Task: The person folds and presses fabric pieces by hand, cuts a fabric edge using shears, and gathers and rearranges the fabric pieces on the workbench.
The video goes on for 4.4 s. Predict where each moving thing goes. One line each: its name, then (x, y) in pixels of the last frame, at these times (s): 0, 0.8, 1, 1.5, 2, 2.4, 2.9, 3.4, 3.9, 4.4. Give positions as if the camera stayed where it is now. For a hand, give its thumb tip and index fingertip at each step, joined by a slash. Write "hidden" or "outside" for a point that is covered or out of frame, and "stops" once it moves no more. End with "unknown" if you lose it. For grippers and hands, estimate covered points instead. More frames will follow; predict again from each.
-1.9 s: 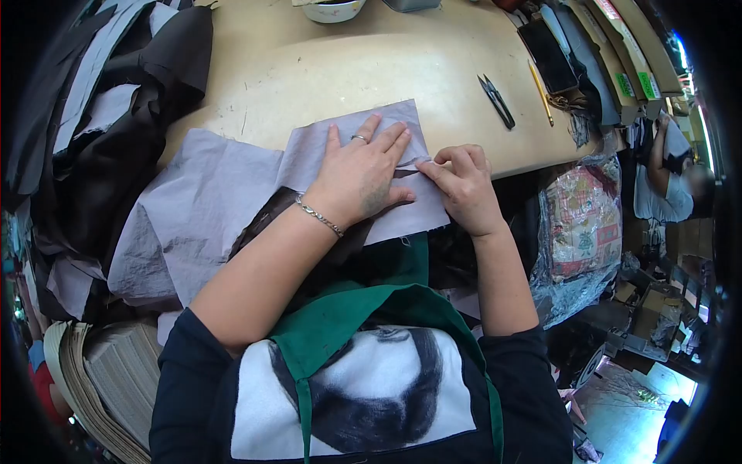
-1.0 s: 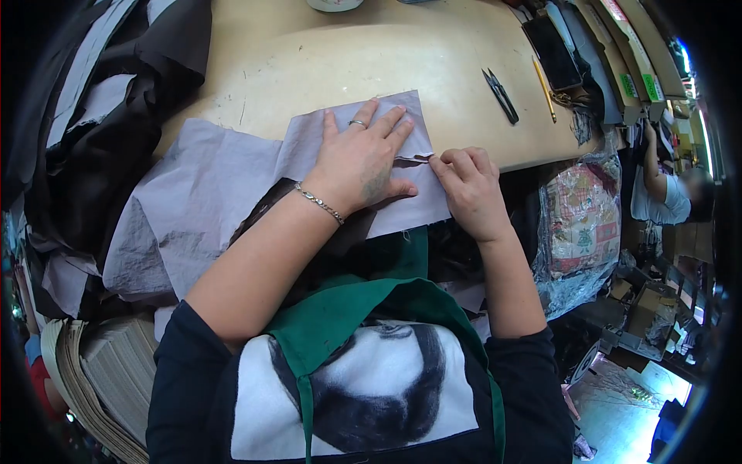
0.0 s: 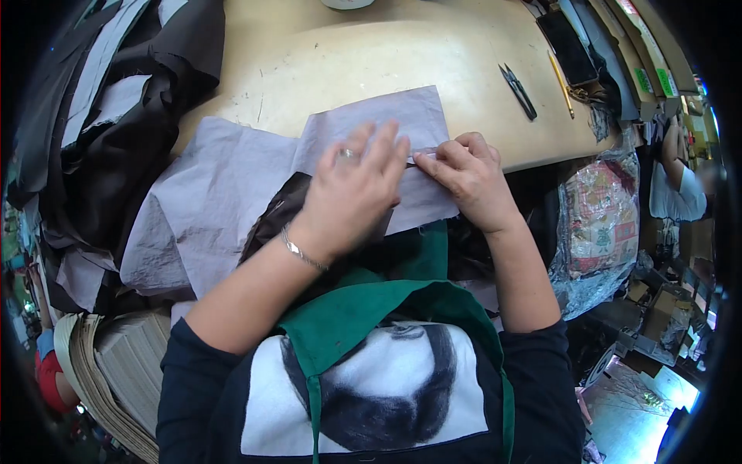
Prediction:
lavender and dark brown sewn fabric piece: (288, 169) (278, 183) (272, 187) (269, 189) (267, 190) (266, 192) (266, 173) stops
black thread snips: (519, 93) (519, 93) (519, 93) (519, 93) (519, 93) (519, 93) (508, 112) (449, 173) (428, 168) (492, 136)
left hand: (392, 201)/(398, 142) (375, 192)/(368, 143) (371, 199)/(361, 136) (368, 202)/(360, 136) stops
right hand: (439, 179)/(420, 159) (411, 170)/(406, 157) (416, 167)/(405, 160) (415, 175)/(392, 165) (424, 170)/(402, 150) (491, 109)/(511, 80) (506, 123)/(508, 104) (444, 185)/(449, 167) (422, 180)/(426, 163) (487, 150)/(484, 134)

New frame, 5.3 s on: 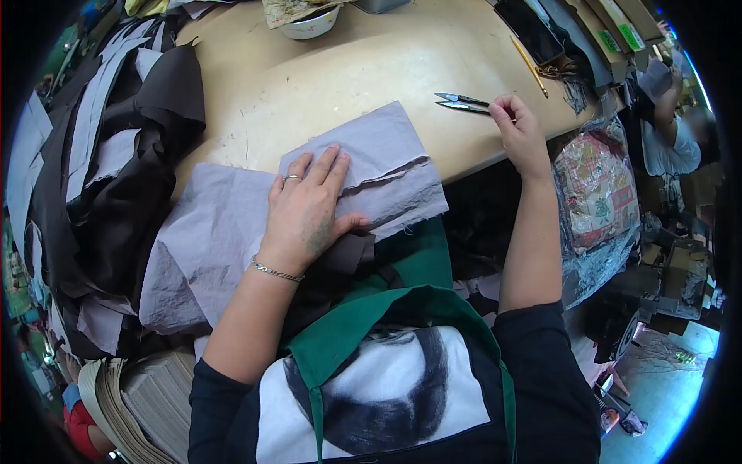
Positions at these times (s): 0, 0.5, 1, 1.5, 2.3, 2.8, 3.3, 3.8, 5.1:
black thread snips: (466, 103) (463, 106) (442, 151) (426, 156) (480, 96) (490, 102) stops
left hand: (358, 220)/(341, 157) (356, 221)/(340, 158) (355, 221)/(341, 158) (355, 222)/(341, 157) (355, 221)/(340, 157) (344, 196)/(323, 145) (390, 220)/(388, 171) (383, 220)/(387, 173) (400, 168)/(386, 154)
right hand: (486, 106)/(487, 110) (472, 119)/(472, 97) (451, 161)/(435, 139) (436, 164)/(416, 148) (474, 111)/(470, 87) (411, 161)/(411, 150) (392, 154)/(385, 142) (401, 137)/(401, 129) (409, 156)/(393, 144)

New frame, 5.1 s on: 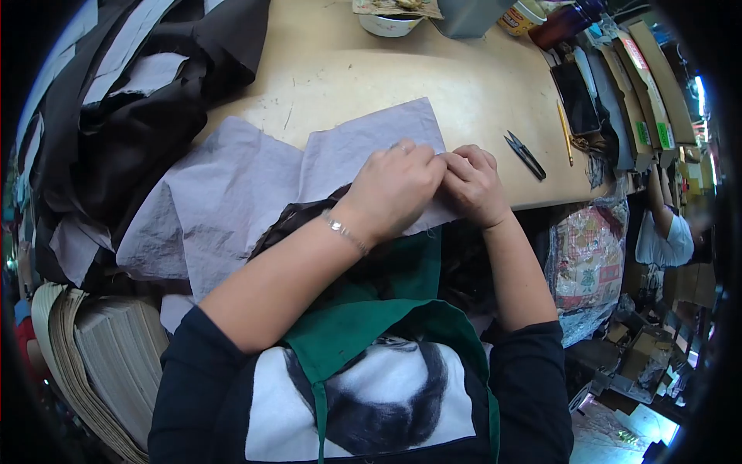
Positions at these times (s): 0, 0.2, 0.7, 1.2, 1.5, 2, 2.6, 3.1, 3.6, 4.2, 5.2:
left hand: (434, 190)/(426, 172) (422, 176)/(414, 156) (415, 152)/(404, 151) (412, 158)/(402, 153) (412, 161)/(402, 155) (411, 158)/(402, 153) (429, 189)/(425, 147) (428, 192)/(424, 146) (428, 190)/(425, 144) (428, 194)/(423, 144) (393, 204)/(376, 149)
right hand: (442, 181)/(432, 165) (442, 179)/(433, 165) (440, 179)/(432, 168) (440, 179)/(433, 168) (442, 176)/(434, 162) (443, 168)/(439, 158) (446, 156)/(446, 149) (447, 168)/(439, 157) (457, 178)/(448, 163) (458, 171)/(452, 161) (416, 182)/(405, 169)

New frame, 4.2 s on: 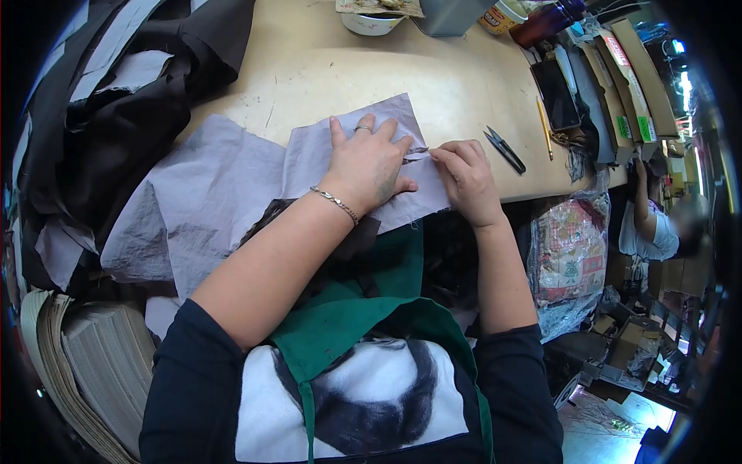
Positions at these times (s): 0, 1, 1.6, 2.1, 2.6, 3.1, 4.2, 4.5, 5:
lavender and dark brown sewn fabric piece: (278, 186) (268, 193) (266, 192) (253, 193) (249, 194) (249, 195) (235, 198) (227, 205) (228, 203)
left hand: (409, 189)/(403, 140) (374, 199)/(356, 145) (373, 201)/(357, 140) (350, 214)/(345, 142) unknown
right hand: (438, 166)/(432, 155) (396, 176)/(385, 165) (389, 185)/(378, 168) (374, 178)/(364, 170) (375, 187)/(354, 180) (371, 188)/(360, 174) (358, 190)/(349, 178) (352, 191)/(338, 182) (357, 191)/(343, 179)

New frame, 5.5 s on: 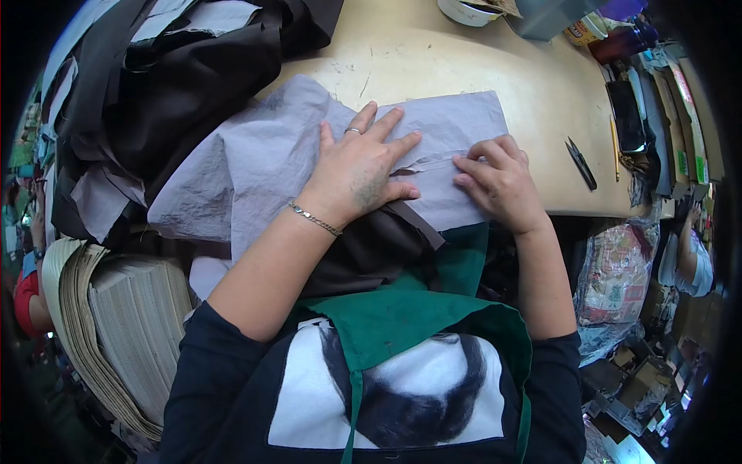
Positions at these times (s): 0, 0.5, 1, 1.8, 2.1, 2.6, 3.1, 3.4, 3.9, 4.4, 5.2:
lavender and dark brown sewn fabric piece: (308, 172) (307, 173) (327, 175) (327, 173) (343, 177) (349, 176) (354, 175) (362, 175) (363, 172) (361, 173) (353, 181)
right hand: (459, 182)/(458, 163) (469, 171)/(469, 158) (471, 154)/(470, 148) (474, 185)/(463, 163) (476, 186)/(467, 165) (473, 157)/(474, 146) (498, 127)/(503, 123) (482, 178)/(475, 160) (502, 173)/(500, 148) (488, 176)/(480, 156) (473, 175)/(478, 153)

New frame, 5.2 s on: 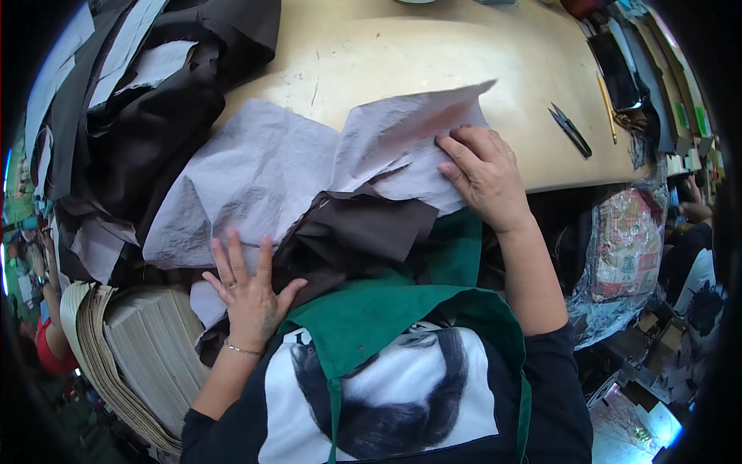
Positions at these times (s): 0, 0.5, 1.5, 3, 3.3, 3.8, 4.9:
lavender and dark brown sewn fabric piece: (318, 193) (310, 144) (298, 127) (290, 145) stops
left hand: (294, 280)/(260, 231) (245, 114)/(289, 76) (405, 130)/(384, 92) (407, 167)/(387, 90) unknown
right hand: (443, 164)/(445, 139) (490, 147)/(501, 127) (497, 145)/(507, 124) (444, 140)/(449, 132) (436, 143)/(429, 123) (439, 138)/(439, 127) (420, 149)/(395, 128)

